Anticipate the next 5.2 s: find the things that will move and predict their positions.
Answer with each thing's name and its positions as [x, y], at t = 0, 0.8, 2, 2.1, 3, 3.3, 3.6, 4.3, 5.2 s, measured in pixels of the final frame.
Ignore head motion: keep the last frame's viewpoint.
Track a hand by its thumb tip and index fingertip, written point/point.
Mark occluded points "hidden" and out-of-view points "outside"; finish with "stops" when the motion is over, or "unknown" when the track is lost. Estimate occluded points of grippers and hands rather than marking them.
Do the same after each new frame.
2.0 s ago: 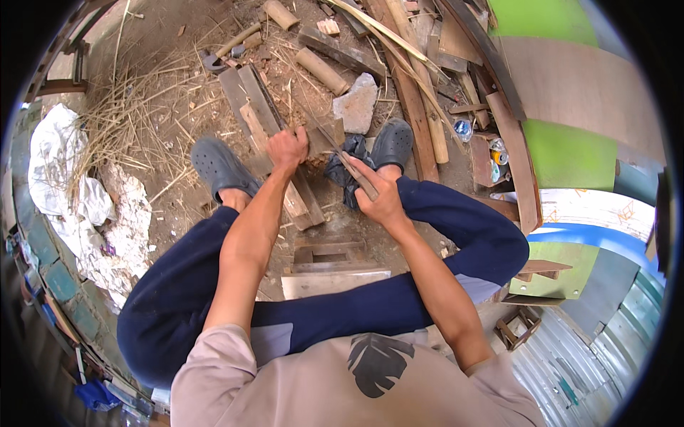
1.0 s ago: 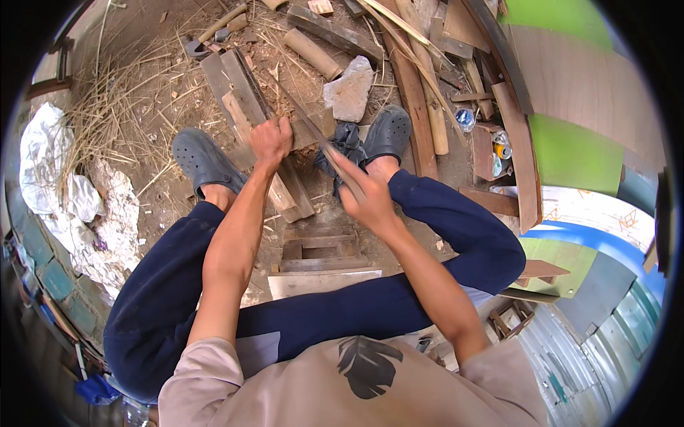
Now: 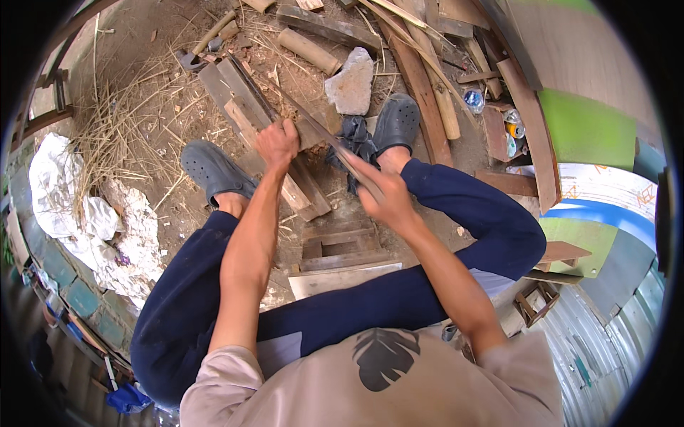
hand saw with wooden handle: [327, 138] [345, 163] [361, 190] [344, 169] [361, 187] [317, 124] [382, 212] [317, 129] [381, 216]
right hand: [367, 195]/[356, 159] [381, 230]/[370, 191] [392, 243]/[381, 213] [380, 222]/[368, 190] [391, 253]/[381, 214] [354, 181]/[339, 143] [412, 276]/[404, 243] [356, 194]/[343, 155] [411, 269]/[400, 234]

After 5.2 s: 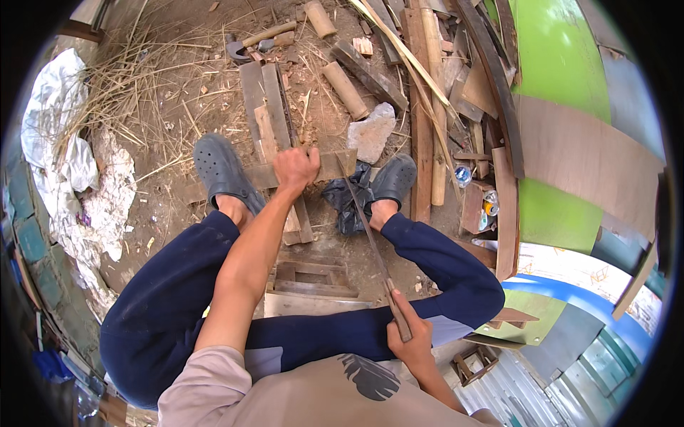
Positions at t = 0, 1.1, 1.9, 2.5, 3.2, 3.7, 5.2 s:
hand saw with wooden handle: [377, 256] [366, 226] [349, 179] [357, 196] [374, 219] [376, 223] [438, 236]
left hand: [315, 148]/[305, 157] [312, 147]/[303, 154] [312, 144]/[306, 150] [301, 141]/[293, 146] [298, 138]/[290, 145] [298, 138]/[290, 145] [323, 132]/[304, 113]
right hand: [391, 308]/[392, 275] [378, 277]/[379, 242] [361, 237]/[363, 199] [373, 258]/[373, 223] [391, 268]/[387, 237] [390, 272]/[390, 242] [434, 285]/[449, 257]

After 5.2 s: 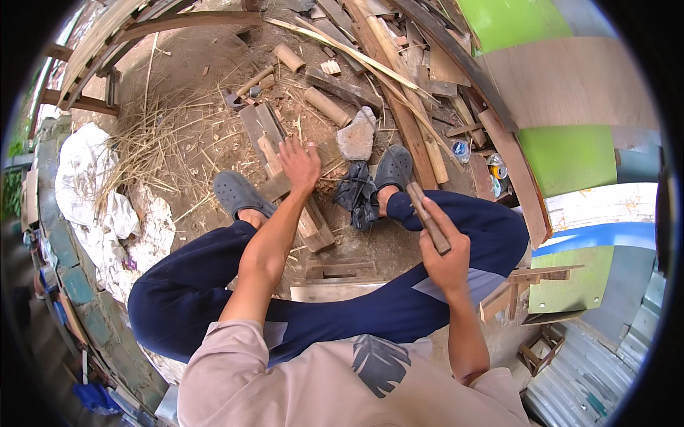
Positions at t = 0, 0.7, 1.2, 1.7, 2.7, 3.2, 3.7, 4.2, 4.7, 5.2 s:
hand saw with wooden handle: [409, 181] [398, 162] [423, 171] [401, 167] [347, 199] [351, 206] [355, 221] [341, 223] [327, 226] [326, 210]
left hand: [315, 145]/[297, 135] [311, 176]/[291, 151] [296, 183]/[289, 151] [296, 180]/[304, 151] [316, 150]/[312, 169] [328, 175]/[311, 163] [329, 186]/[307, 160] [331, 187]/[312, 159] [332, 191]/[313, 170] [331, 188]/[311, 166]
right hand: [427, 231]/[426, 196] [418, 217]/[421, 184] [431, 222]/[437, 187] [417, 218]/[418, 185] [382, 247]/[376, 216] [380, 259]/[376, 227] [381, 269]/[376, 238] [360, 279]/[355, 248] [338, 290]/[337, 254] [340, 269]/[338, 230]

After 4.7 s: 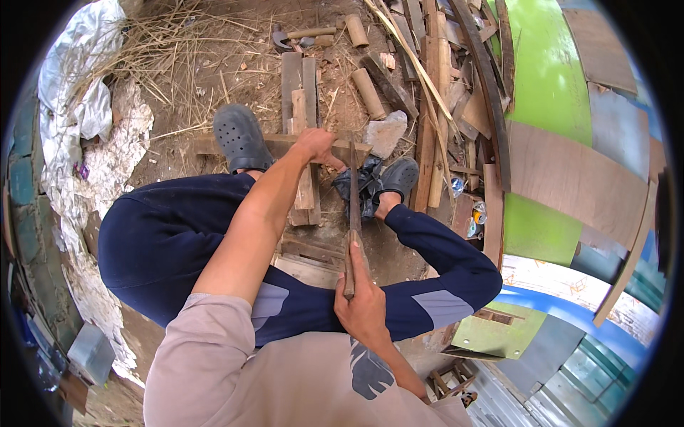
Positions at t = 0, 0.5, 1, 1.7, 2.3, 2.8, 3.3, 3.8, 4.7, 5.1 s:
hand saw with wooden handle: [355, 211] [359, 196] [372, 191] [374, 170] [362, 175] [357, 174] [366, 171] [371, 179] [369, 175] [367, 173]
flat brown wooden plank: [282, 145] [283, 146] [294, 141] [292, 149] stops
left hand: [341, 173]/[327, 145] [341, 171]/[326, 140] [345, 155]/[331, 126] [349, 158]/[337, 131] [345, 155]/[339, 132] [341, 149]/[338, 132] [346, 155]/[340, 132] [352, 132]/[339, 137] [356, 128]/[336, 139] [360, 129]/[341, 135]
right hand: [343, 279]/[357, 243] [349, 258]/[363, 219] [358, 252]/[372, 214] [370, 227]/[382, 184] [342, 241]/[361, 193] [332, 247]/[350, 191] [350, 245]/[366, 188] [364, 248]/[380, 200] [358, 243]/[377, 195] [353, 232]/[371, 188]

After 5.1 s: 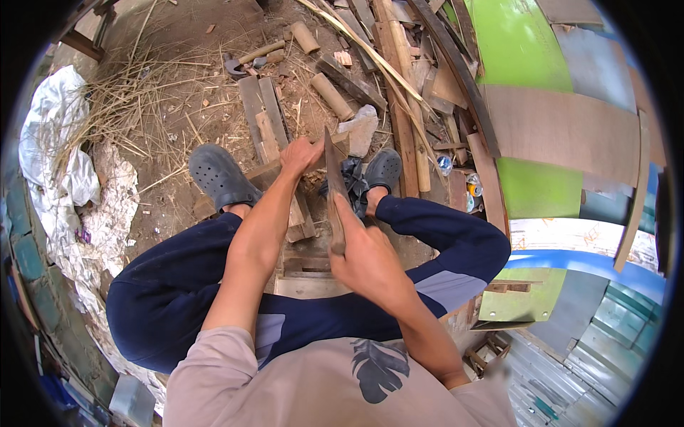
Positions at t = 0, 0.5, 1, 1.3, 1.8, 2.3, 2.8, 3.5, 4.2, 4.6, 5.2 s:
hand saw with wooden handle: [335, 181] [332, 178] [330, 151] [331, 150] [330, 166] [331, 161] [329, 142] [325, 152] [329, 138] [327, 135] [377, 181]
left hand: [329, 134]/[314, 144] [322, 136]/[306, 146] [321, 138]/[309, 149] [318, 137]/[308, 147] [305, 137]/[297, 149] [308, 137]/[299, 149] [306, 140]/[299, 152] [310, 143]/[301, 157] [312, 141]/[304, 156] [312, 142]/[304, 157] [315, 136]/[306, 142]
right hand: [335, 242]/[343, 194] [334, 233]/[340, 184] [325, 218]/[336, 168] [330, 203]/[338, 159] [332, 233]/[338, 184] [324, 217]/[335, 173] [320, 194]/[328, 156] [310, 199]/[323, 160] [325, 180]/[337, 151] [319, 177]/[332, 152] [384, 235]/[396, 194]

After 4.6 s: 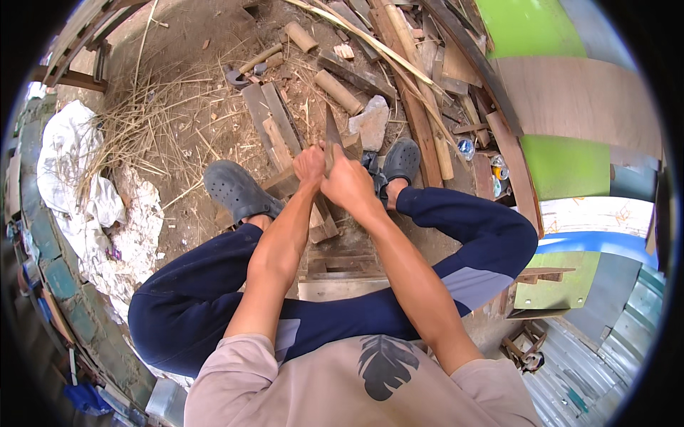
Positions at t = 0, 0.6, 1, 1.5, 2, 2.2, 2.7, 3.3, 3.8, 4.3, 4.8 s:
hand saw with wooden handle: [331, 136] [383, 178] [394, 173] [424, 180] [407, 174] [401, 173] [396, 176] [405, 175] [403, 174] [408, 177] [402, 175]
flat brown wooden plank: [289, 180] [289, 177] [283, 177] [299, 166] [286, 176] [282, 181] [284, 185] [284, 178] [283, 165] [293, 172] [293, 170]
left hand: [322, 143]/[317, 157] [325, 136]/[317, 143] [326, 137]/[317, 137] [319, 173]/[301, 149] [301, 168]/[300, 139] [305, 171]/[299, 138] [316, 175]/[302, 144] [316, 142]/[303, 151] [320, 148]/[292, 126] [337, 166]/[306, 143] [316, 167]/[288, 147]
right hand: [328, 179]/[339, 152] [396, 234]/[403, 191] [405, 225]/[415, 192] [415, 225]/[429, 193] [405, 216]/[416, 187] [404, 219]/[411, 191] [403, 219]/[409, 188] [410, 218]/[416, 188] [409, 218]/[414, 189] stops

